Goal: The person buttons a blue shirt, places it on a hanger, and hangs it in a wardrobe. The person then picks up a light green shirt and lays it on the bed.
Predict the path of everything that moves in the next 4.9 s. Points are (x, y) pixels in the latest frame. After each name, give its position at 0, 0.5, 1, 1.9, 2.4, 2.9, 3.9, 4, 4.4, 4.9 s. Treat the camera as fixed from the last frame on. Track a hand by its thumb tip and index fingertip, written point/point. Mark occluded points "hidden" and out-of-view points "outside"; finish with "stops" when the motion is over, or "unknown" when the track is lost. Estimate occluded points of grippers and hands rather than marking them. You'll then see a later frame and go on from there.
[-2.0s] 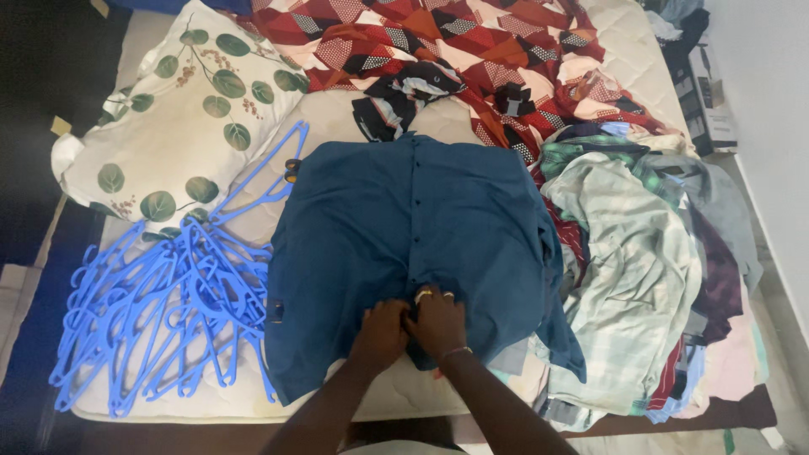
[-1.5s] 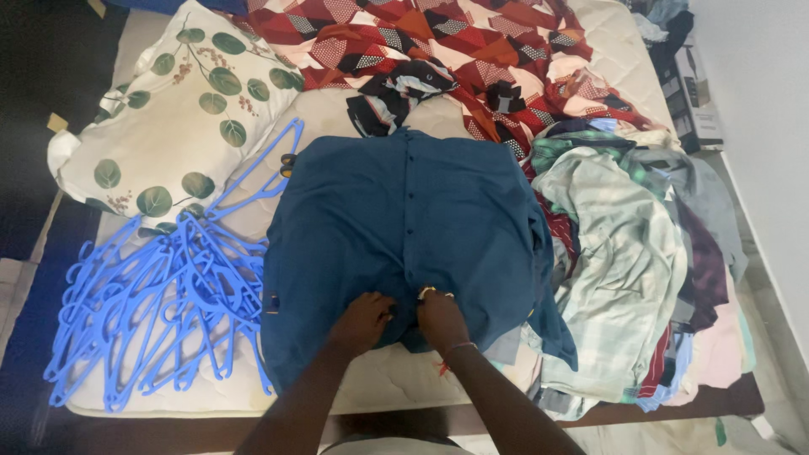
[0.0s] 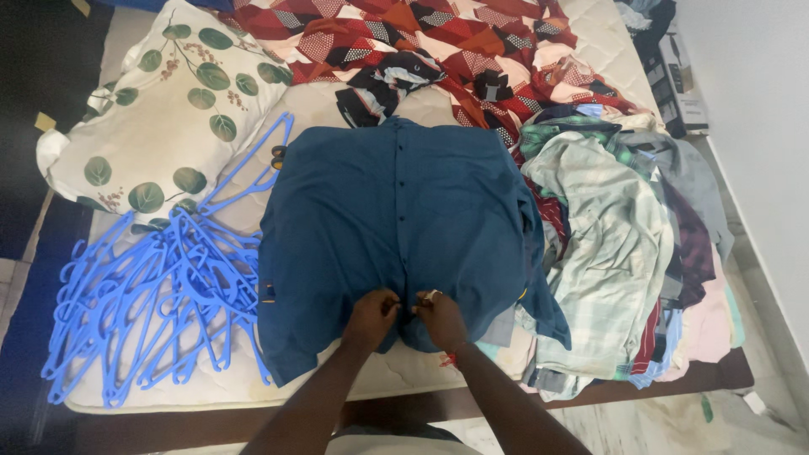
left hand: (395, 306)/(394, 298) (395, 307)/(397, 298) (402, 315)/(402, 309) (403, 308)/(407, 307) (401, 305)/(404, 302) (406, 305)/(409, 305) (406, 324)/(407, 316) (404, 331)/(404, 325) (411, 308)/(404, 308) (387, 301)/(386, 296)
right hand: (415, 307)/(419, 296) (423, 306)/(428, 299) (414, 310)/(420, 305) (415, 310)/(410, 308) (413, 314)/(414, 310) (414, 310)/(418, 307) (427, 297)/(428, 294) (424, 309)/(428, 297) (430, 289)/(429, 301) (422, 300)/(423, 302)

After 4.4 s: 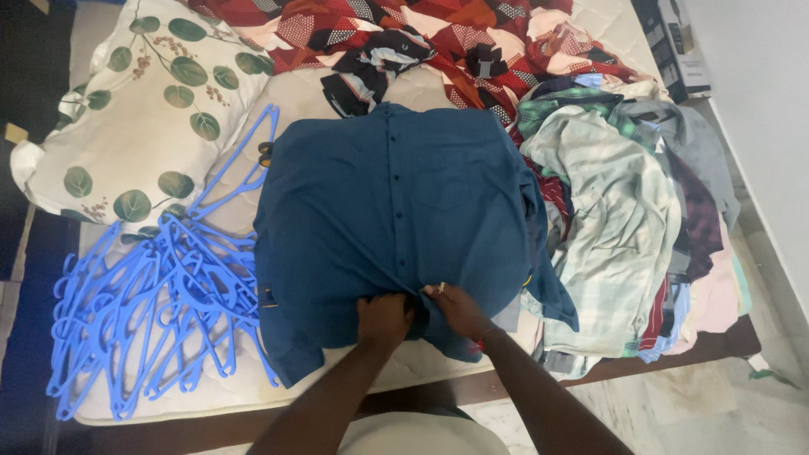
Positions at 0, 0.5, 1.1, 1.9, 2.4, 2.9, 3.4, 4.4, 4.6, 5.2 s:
left hand: (411, 310)/(404, 310) (387, 304)/(386, 299) (388, 328)/(392, 316) (407, 357)/(407, 347) (411, 354)/(407, 348) (413, 350)/(414, 346) (407, 341)/(407, 336) (404, 332)/(395, 321) (406, 338)/(405, 320) (358, 290)/(363, 260)
right hand: (430, 291)/(429, 303) (422, 303)/(423, 304) (423, 323)/(420, 316) (419, 339)/(421, 340) (421, 350)/(424, 349) (422, 343)/(431, 338) (420, 342)/(419, 339) (412, 327)/(410, 331) (415, 332)/(417, 336) (429, 267)/(428, 266)

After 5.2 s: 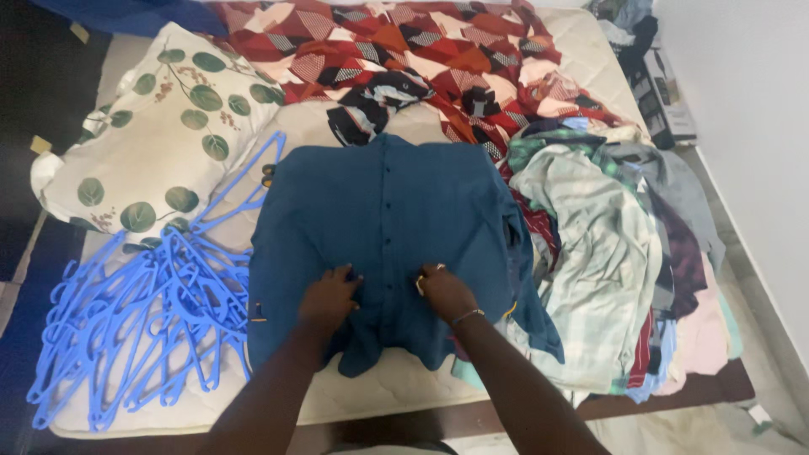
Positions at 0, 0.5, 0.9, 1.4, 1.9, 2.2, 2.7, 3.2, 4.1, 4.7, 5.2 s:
blue button-up shirt: (389, 250) (388, 261) (381, 262) (388, 291) (397, 303) (399, 300) (388, 295) (304, 274) outside outside hidden
blue plastic hanger: hidden (377, 135) (364, 144) (383, 201) (398, 216) (392, 217) (348, 198) (186, 117) hidden hidden hidden
left hand: (354, 309)/(359, 279) (361, 324)/(350, 323) (349, 301)/(353, 269) (347, 341)/(348, 329) (372, 267)/(372, 244) (372, 281)/(372, 251) (325, 268)/(305, 233) (192, 184)/(171, 158) unknown
right hand: (423, 284)/(423, 285) (414, 321)/(411, 316) (413, 270)/(403, 262) (410, 336)/(412, 331) (408, 210)/(411, 200) (393, 206)/(402, 204) (350, 172)/(350, 174) (158, 63)/(161, 58) unknown

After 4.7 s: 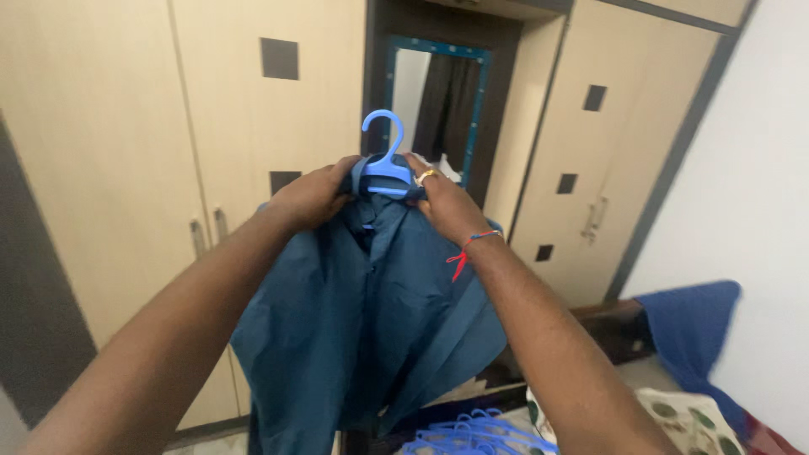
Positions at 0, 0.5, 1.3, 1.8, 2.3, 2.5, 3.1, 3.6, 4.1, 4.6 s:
blue button-up shirt: (367, 316) (260, 328) (137, 289) (139, 266) (156, 281) (153, 293) (159, 288) (168, 287) (171, 292) (182, 304)
blue plastic hanger: (386, 166) (255, 165) (132, 164) (128, 170) (135, 205) (139, 222) (150, 243) (163, 247) (184, 247) (213, 243)
light wood wardrobe door with black squares: (278, 145) (278, 145) (278, 145) (278, 145) (278, 145) (278, 145) (266, 159) (260, 165) (242, 169) (258, 179)
left hand: (348, 197)/(356, 159) (215, 193)/(217, 175) (89, 196)/(93, 170) (92, 188)/(96, 164) (102, 223)/(117, 201) (112, 229)/(123, 219) (129, 239)/(137, 239) (139, 238)/(148, 250) (168, 238)/(178, 244) (196, 241)/(208, 235)
right hand: (414, 203)/(404, 148) (285, 197)/(271, 149) (166, 186)/(182, 180) (155, 188)/(170, 180) (221, 203)/(225, 206) (222, 217)/(225, 215) (213, 215)/(215, 226) (218, 220)/(221, 232) (225, 227)/(230, 244) (256, 234)/(274, 244)

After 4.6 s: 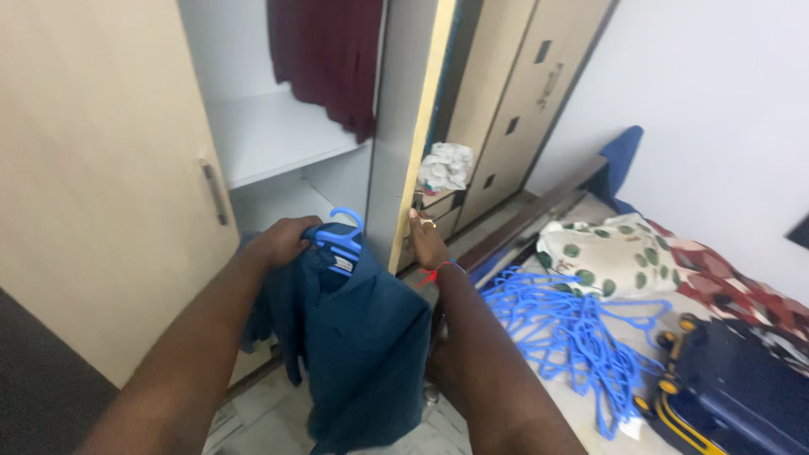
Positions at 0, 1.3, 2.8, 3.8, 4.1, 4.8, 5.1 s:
blue button-up shirt: (354, 339) (343, 332) (307, 311) (340, 311) (320, 314) (327, 239) (351, 198)
blue plastic hanger: (339, 239) (321, 236) (280, 220) (329, 218) (302, 220) (335, 88) (373, 18)
light wood wardrobe door with black squares: (407, 126) (606, 50) stops
plain light wood wardrobe door: (107, 177) (107, 177) (95, 142) (254, 98) (244, 211) stops
left hand: (310, 243)/(323, 229) (269, 225)/(253, 211) (224, 238)/(220, 244) (253, 273)/(245, 309) (273, 297)/(259, 305) (228, 163)/(206, 167) (252, 78)/(232, 59)
right hand: (412, 212)/(412, 215) (381, 247)/(365, 244) (333, 225)/(313, 220) (348, 216)/(326, 219) (334, 206)/(326, 209) (375, 109)/(367, 104) (404, 59)/(397, 58)

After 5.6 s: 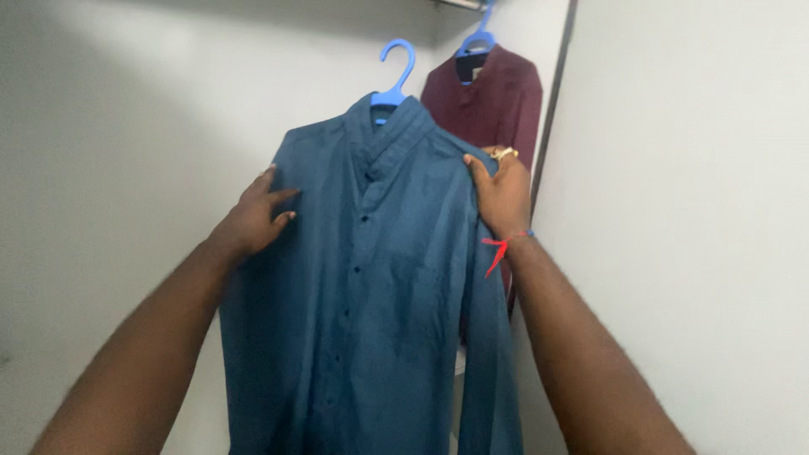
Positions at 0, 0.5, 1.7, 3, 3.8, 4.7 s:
blue button-up shirt: (367, 291) (427, 208) (452, 146) (455, 188) (455, 188) hidden
blue plastic hanger: (391, 94) (417, 2) outside outside hidden hidden
plain light wood wardrobe door: outside outside outside outside outside (54, 83)
left hand: (294, 218)/(296, 193) (320, 166)/(322, 142) unknown
right hand: (464, 156)/(472, 159) (480, 57)/(504, 58) (479, 20)/(492, 21) (439, 22)/outside (359, 8)/outside outside

